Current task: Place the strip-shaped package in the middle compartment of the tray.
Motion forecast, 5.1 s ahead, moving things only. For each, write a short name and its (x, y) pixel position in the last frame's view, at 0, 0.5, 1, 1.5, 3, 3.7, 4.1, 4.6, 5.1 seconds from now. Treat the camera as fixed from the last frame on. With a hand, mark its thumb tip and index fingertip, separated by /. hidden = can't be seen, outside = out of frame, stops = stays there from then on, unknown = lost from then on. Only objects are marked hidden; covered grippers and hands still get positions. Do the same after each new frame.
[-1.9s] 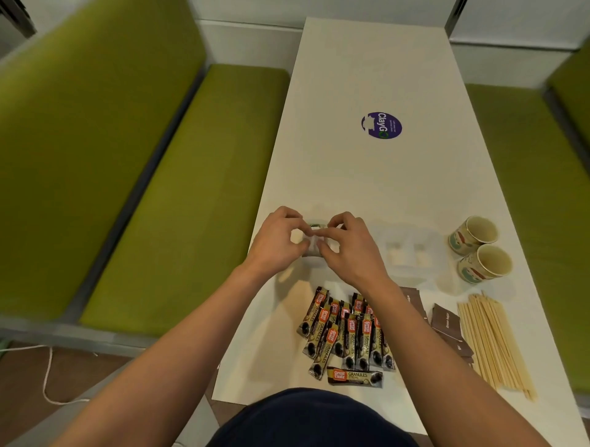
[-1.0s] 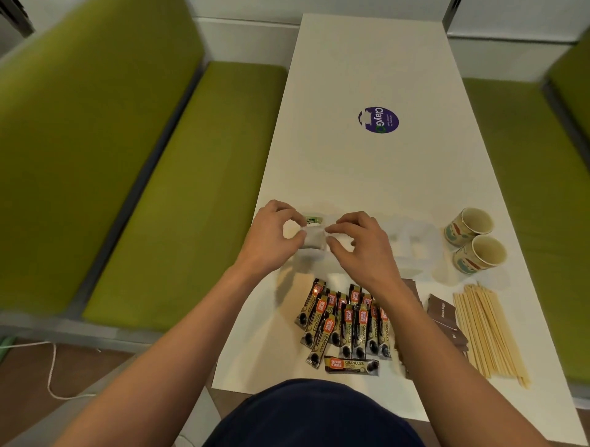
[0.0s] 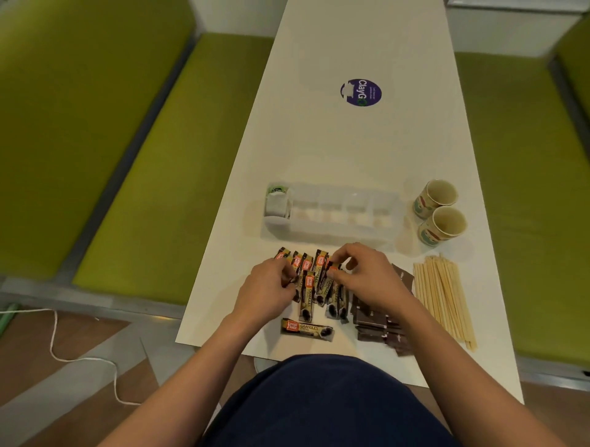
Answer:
black and gold coffee stick: (287, 275) (296, 242) (299, 181) (300, 196) (299, 196) (299, 196) hidden hidden hidden
black and gold coffee stick: (325, 284) (332, 226) (312, 194) (313, 196) (313, 198) (313, 198) (313, 198) (313, 198) hidden
black and gold coffee stick: (290, 272) (290, 272) (290, 272) (290, 272) (291, 268) (296, 238) (299, 196) (299, 200) (300, 201)
black and gold coffee stick: (300, 280) (300, 280) (300, 280) (300, 280) (300, 280) (322, 246) (342, 207) (316, 198) (311, 202)
left hand: (292, 283)/(294, 273) (308, 250)/(297, 236) (296, 170)/(295, 168) (302, 178)/(300, 175) (296, 263)/(295, 244) (298, 227)/(298, 216) (301, 176)/(306, 171) (300, 184)/(304, 182) (289, 178)/(293, 170)
right hand: (327, 270)/(331, 263) (340, 217)/(341, 211) (318, 182)/(314, 182) (314, 180)/(309, 178) (301, 263)/(307, 245) (327, 241)/(331, 243) (349, 204)/(362, 195) (324, 180)/(318, 175) (311, 192)/(317, 186)

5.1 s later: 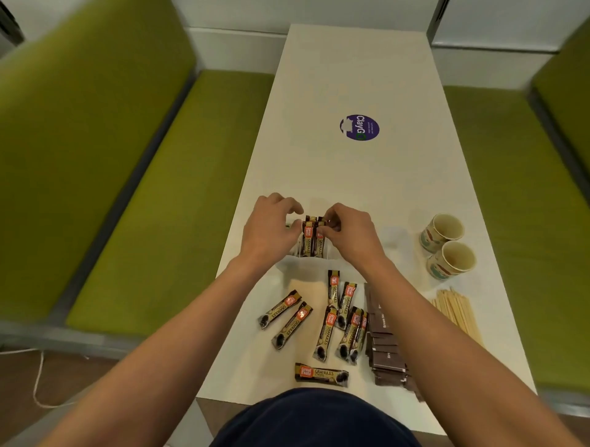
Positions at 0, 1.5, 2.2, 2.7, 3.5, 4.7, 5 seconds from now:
black and gold coffee stick: (279, 309) (304, 236) (309, 237) (306, 243) (306, 243) hidden hidden
black and gold coffee stick: (292, 325) (337, 247) (322, 238) (323, 241) (323, 238) hidden hidden
black and gold coffee stick: (322, 375) (322, 375) (322, 375) (322, 375) (302, 364) (307, 234) (305, 238)
black and gold coffee stick: (325, 333) (325, 333) (325, 333) (325, 333) (319, 338) (342, 235) (333, 227)
left hand: (299, 218)/(301, 209) (304, 223)/(305, 218) (308, 233)/(308, 224) (304, 238)/(306, 228) (299, 371)/(299, 359) (299, 234)/(307, 229) (304, 240)/(305, 228)
right hand: (319, 230)/(325, 223) (343, 249)/(342, 243) (330, 218)/(325, 224) (330, 229)/(335, 225) (314, 320)/(333, 335) (353, 229)/(354, 223) (344, 220)/(340, 216)

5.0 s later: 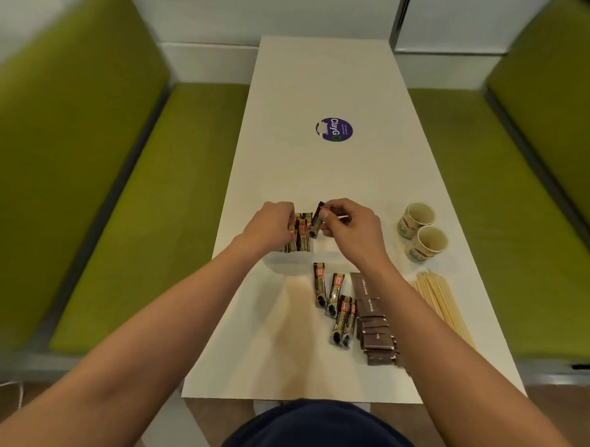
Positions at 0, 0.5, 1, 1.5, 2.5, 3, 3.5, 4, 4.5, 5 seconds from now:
black and gold coffee stick: (317, 219) (309, 234) (308, 235) (308, 235) hidden hidden hidden hidden hidden hidden
black and gold coffee stick: (320, 285) (320, 285) (320, 285) (321, 283) (291, 232) (292, 237) stops
black and gold coffee stick: (335, 295) (335, 295) (335, 295) (336, 295) (339, 230) (326, 218) (309, 237) (304, 239) stops
black and gold coffee stick: (341, 320) (341, 320) (341, 320) (341, 320) (341, 320) (341, 320) (341, 320) (341, 320) (347, 324) (322, 311)
left hand: (290, 236)/(291, 225) (295, 231)/(293, 227) (284, 237)/(291, 231) (325, 272)/(317, 281) (289, 221)/(288, 221) (291, 228)/(288, 226) (294, 230)/(290, 225) (281, 246)/(285, 237) (346, 320)/(344, 304) (329, 328)/(316, 285)
right hand: (326, 212)/(322, 208) (309, 225)/(312, 223) (319, 236)/(318, 235) (335, 274)/(345, 283) (339, 226)/(343, 214) (333, 213)/(334, 215) (309, 229)/(313, 228) (324, 237)/(322, 237) (350, 313)/(348, 296) (344, 311)/(346, 293)

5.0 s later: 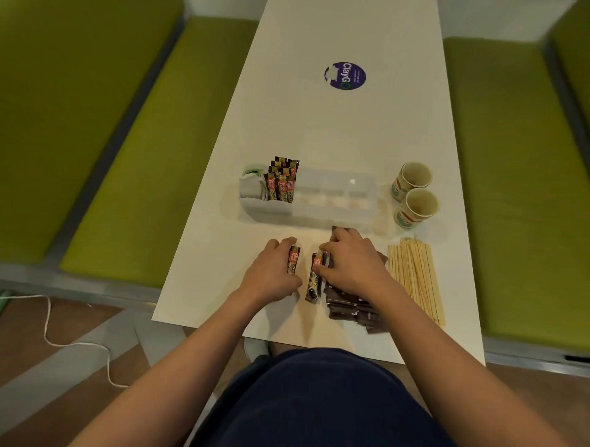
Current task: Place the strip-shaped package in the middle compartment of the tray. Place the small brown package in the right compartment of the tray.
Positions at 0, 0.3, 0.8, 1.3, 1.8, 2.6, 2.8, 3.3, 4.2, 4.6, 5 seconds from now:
black and gold coffee stick: (293, 263) (294, 261) (269, 189) stops
black and gold coffee stick: (314, 277) (314, 275) (301, 229) (289, 181) (288, 188) stops
small brown sugar packet: (338, 238) (338, 238) (338, 238) (338, 238) (338, 238) (338, 238) (338, 238) (344, 237) (334, 225) (322, 173) (312, 190)
small brown sugar packet: hidden hidden hidden hidden hidden hidden (369, 261) (377, 258) (372, 241) (365, 221) (358, 180)
left hand: (297, 279)/(293, 237) (286, 268)/(290, 247) (267, 182)/(267, 181) (270, 182)/(271, 183) (271, 181)/(268, 171) (271, 192)/(276, 176) (300, 220)/(303, 210) (354, 243)/(333, 224) (328, 221)/(330, 219) (313, 164)/(316, 161) (302, 183)/(304, 182)
right hand: (314, 264)/(322, 249) (312, 266)/(319, 251) (303, 226)/(301, 218) (297, 173)/(295, 171) (290, 183)/(291, 177) (318, 190)/(317, 188) (355, 214)/(353, 213) (365, 261)/(379, 245) (359, 254)/(364, 231) (368, 226)/(364, 216) (372, 177)/(366, 173)

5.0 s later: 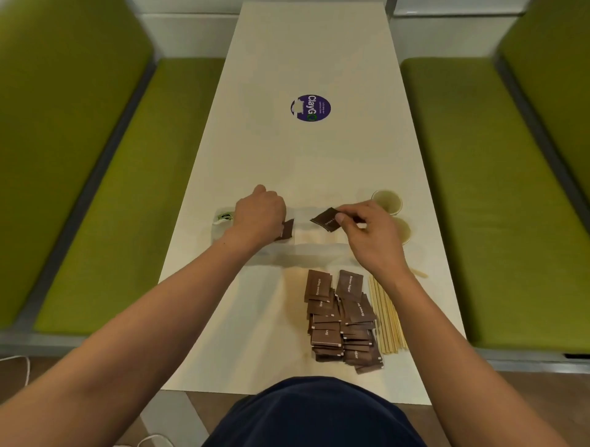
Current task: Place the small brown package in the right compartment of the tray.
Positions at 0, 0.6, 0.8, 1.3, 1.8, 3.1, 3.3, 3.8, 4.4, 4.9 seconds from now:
small brown sugar packet: (326, 219) (306, 229) (307, 229) (308, 232) (306, 234) (306, 234) (306, 234) hidden hidden hidden
small brown sugar packet: (318, 285) (318, 285) (318, 285) (318, 285) (322, 285) (284, 219) (283, 231) stops
small brown sugar packet: (349, 285) (349, 285) (349, 285) (349, 285) (348, 285) (322, 239) (322, 228) (307, 231) stops
left hand: (275, 222)/(277, 221) (274, 218)/(273, 209) (279, 224)/(278, 218) (287, 255)/(285, 248) (322, 286)/(320, 269) (273, 212)/(282, 211) (274, 214)/(280, 215) (277, 212)/(279, 204) (319, 284)/(313, 274) (329, 298)/(311, 278)
right hand: (341, 214)/(335, 209) (311, 218)/(307, 211) (325, 217)/(317, 208) (317, 217)/(314, 217) (347, 267)/(346, 262) (330, 231)/(326, 228) (331, 218)/(326, 216) (310, 213)/(308, 212) (352, 270)/(341, 260) (359, 306)/(346, 275)

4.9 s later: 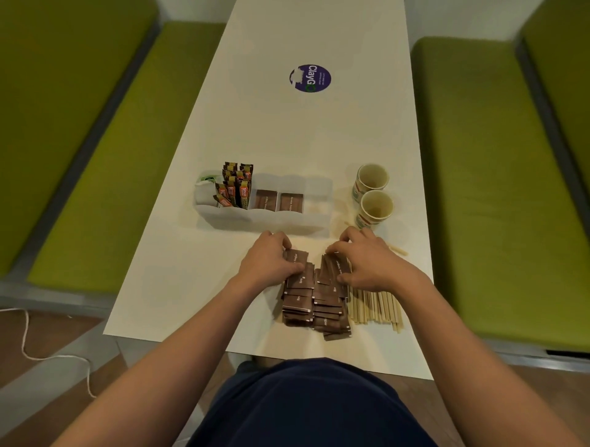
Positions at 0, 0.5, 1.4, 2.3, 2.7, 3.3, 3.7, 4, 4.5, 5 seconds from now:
small brown sugar packet: (295, 262) (293, 262) (264, 198) (268, 202) (268, 202) (268, 202) (268, 202) (268, 202) (268, 202) hidden
small brown sugar packet: (339, 265) (335, 256) (328, 210) (290, 201) (292, 204) (292, 204) (292, 204) (292, 204) (292, 204) hidden
small brown sugar packet: hidden hidden (297, 265) (297, 265) (297, 265) (300, 263) (299, 256) (291, 256) (275, 250) (253, 199)
small brown sugar packet: hidden (319, 250) (319, 250) (319, 250) (319, 250) (319, 250) (317, 248) (315, 246) (311, 219) (291, 204)
left hand: (305, 266)/(290, 247) (287, 262)/(288, 249) (251, 184)/(262, 185) (252, 202)/(252, 202) (275, 226)/(275, 220) (312, 268)/(299, 249) (307, 259)/(289, 240) (289, 266)/(284, 250) (272, 250)/(272, 244) (240, 192)/(248, 188)
right hand: (334, 276)/(325, 246) (334, 258)/(336, 251) (337, 211)/(340, 202) (294, 187)/(290, 185) (309, 200)/(307, 196) (325, 234)/(324, 226) (307, 257)/(311, 241) (313, 249)/(309, 243) (317, 215)/(315, 208) (295, 189)/(294, 190)

